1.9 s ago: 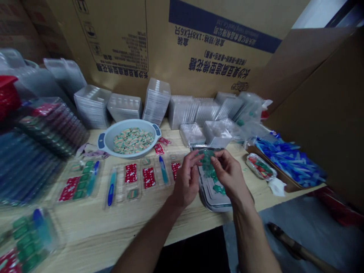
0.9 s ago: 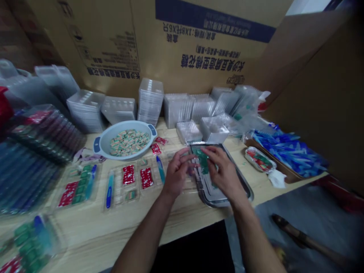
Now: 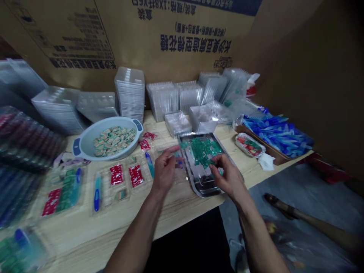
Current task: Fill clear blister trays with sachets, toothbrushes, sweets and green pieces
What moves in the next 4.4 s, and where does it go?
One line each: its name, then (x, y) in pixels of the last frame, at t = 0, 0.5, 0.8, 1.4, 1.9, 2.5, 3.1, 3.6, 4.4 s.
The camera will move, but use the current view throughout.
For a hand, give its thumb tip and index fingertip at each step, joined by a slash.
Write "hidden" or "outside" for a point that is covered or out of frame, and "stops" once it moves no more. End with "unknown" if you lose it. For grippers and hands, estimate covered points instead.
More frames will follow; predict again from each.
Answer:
clear blister insert for green pieces: (176, 162) (182, 161) (182, 161) (182, 159) (179, 158) (182, 157) (169, 154) (176, 155) (181, 155)
small green piece: hidden hidden hidden hidden hidden hidden (170, 140) (176, 143) (179, 143)
small green piece: (211, 163) (190, 159) (191, 161) (190, 160) (199, 155) (190, 153) (175, 145) (180, 149) (183, 148)
small green piece: hidden hidden hidden hidden hidden hidden (215, 164) (210, 160) (191, 156)
left hand: (179, 156)/(180, 148) (188, 161)/(190, 160) (188, 162)/(193, 162) (186, 161)/(190, 160) (176, 154)/(181, 148) (179, 158)/(183, 146) (172, 153)/(162, 140) (176, 156)/(170, 144) (178, 157)/(176, 145)
right hand: (211, 166)/(211, 163) (193, 162)/(191, 161) (193, 164)/(192, 165) (193, 162)/(189, 159) (200, 157)/(200, 154) (189, 156)/(193, 154) (218, 166)/(214, 164) (210, 162)/(210, 162) (193, 159)/(193, 159)

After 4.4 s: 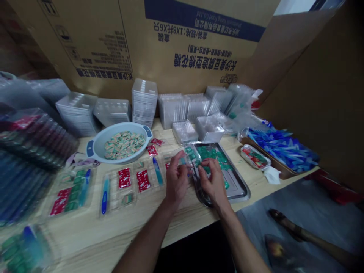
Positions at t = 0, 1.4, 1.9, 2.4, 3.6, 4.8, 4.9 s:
clear blister insert for green pieces: (189, 162) (177, 159) (180, 160) (183, 161) (184, 160) (177, 158) (176, 157)
small green piece: (188, 150) (176, 148) (179, 149) (183, 150) (182, 149) (174, 146) (171, 145)
small green piece: (192, 155) (180, 154) (183, 155) (186, 157) (185, 156) (179, 151) (176, 150)
small green piece: (198, 163) (184, 159) (186, 162) (189, 164) (189, 162) (184, 156) (181, 155)
small green piece: hidden (208, 167) (205, 167) (194, 170) (197, 170) (188, 161) (186, 161)
left hand: (187, 163)/(185, 152) (176, 162)/(173, 150) unknown
right hand: (201, 166)/(201, 166) (207, 169)/(206, 167) (203, 168)/(206, 166) (193, 173)/(192, 168) (198, 171)/(198, 173) (189, 164)/(187, 161) (189, 166)/(187, 158)

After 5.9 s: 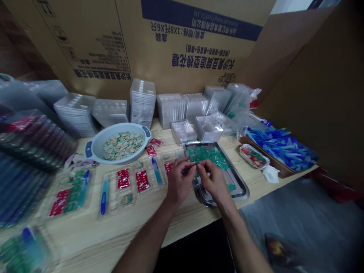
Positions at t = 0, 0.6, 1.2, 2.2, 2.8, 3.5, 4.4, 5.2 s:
clear blister insert for green pieces: (190, 160) (189, 164) (188, 161) (183, 158) (183, 158) (190, 163) (189, 161) (184, 163)
left hand: (194, 168)/(196, 166) (190, 167)/(193, 165) (182, 163)/(184, 154) (177, 160)/(179, 152) (178, 160)/(180, 152) (193, 168)/(196, 166) (189, 165)/(194, 162) (178, 159)/(181, 153)
right hand: (198, 165)/(197, 169) (199, 171)/(194, 167) (209, 170)/(210, 170) (202, 175)/(204, 175) (200, 176)/(201, 175) (197, 168)/(197, 166) (197, 168)/(198, 170) (201, 178)/(202, 179)

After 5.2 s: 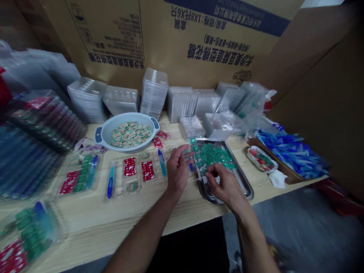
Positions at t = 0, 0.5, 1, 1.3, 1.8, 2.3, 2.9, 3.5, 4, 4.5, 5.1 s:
clear blister insert for green pieces: (192, 157) (186, 159) (191, 159) (193, 157) (205, 163) (169, 173) (115, 189) (118, 180) (112, 181) (121, 183) (121, 190)
blister tray with toothbrush, red sachet and sweet: (123, 178) (123, 178) (123, 178) (123, 178) (123, 178) (123, 178) (123, 178) (123, 178) (123, 178) (123, 178) (125, 190)
small green piece: hidden hidden hidden (191, 142) hidden hidden (110, 169) (119, 165) (104, 164) hidden hidden
small green piece: hidden hidden hidden (194, 148) hidden hidden (111, 177) hidden hidden hidden hidden
small green piece: hidden hidden hidden (197, 156) hidden hidden (113, 187) hidden hidden hidden hidden
small green piece: hidden hidden hidden (200, 163) hidden hidden (114, 198) hidden hidden hidden hidden
left hand: (186, 152)/(189, 146) (184, 152)/(186, 146) (186, 153)/(186, 146) (186, 153)/(183, 145) (194, 162)/(185, 145) (175, 174)/(167, 155) (106, 184)/(102, 176) (105, 182)/(103, 174) (94, 184)/(93, 173) (110, 192)/(115, 184) (138, 206)/(122, 186)
right hand: (207, 174)/(208, 174) (202, 174)/(204, 172) (203, 169)/(205, 163) (201, 169)/(203, 163) (211, 175)/(215, 166) unknown

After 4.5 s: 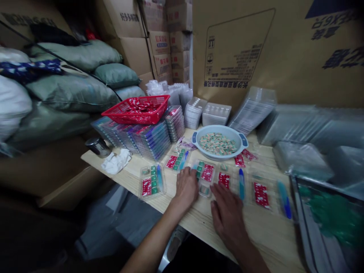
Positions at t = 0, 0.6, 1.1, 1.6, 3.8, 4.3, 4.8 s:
clear blister insert for green pieces: (201, 175) (201, 181) (177, 159) (216, 213) (180, 166) (168, 165) (168, 164)
blister tray with toothbrush, red sachet and sweet: (202, 177) (201, 182) (178, 160) (218, 216) (180, 167) (169, 167) (169, 166)
filled blister tray with green pieces: (152, 180) (152, 180) (152, 180) (152, 180) (181, 173) (169, 172) (169, 171)
left hand: (194, 177)/(197, 174) (212, 203)/(202, 178) (187, 173)/(178, 155) (198, 245)/(222, 219) (173, 165)/(172, 158) (168, 167)/(157, 155) (174, 180)/(167, 166)
right hand: (215, 203)/(210, 188) (226, 201)/(224, 190) (228, 202)/(226, 191) (225, 206)/(223, 187) (186, 171)/(184, 166) (188, 164)/(185, 162) (174, 145)/(178, 141)

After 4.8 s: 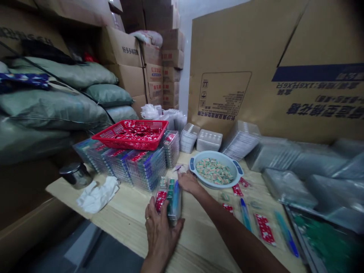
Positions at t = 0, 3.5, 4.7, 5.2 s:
clear blister insert for green pieces: (168, 197) (190, 158) stops
blister tray with toothbrush, red sachet and sweet: (168, 199) (190, 159) stops
filled blister tray with green pieces: (168, 206) (192, 165) hidden hidden
purple and white cloth: (181, 170) (181, 208) hidden hidden
left hand: (175, 217)/(167, 200) (183, 196)/(185, 189) unknown
right hand: (175, 174)/(178, 168) (186, 246)/(178, 219) unknown

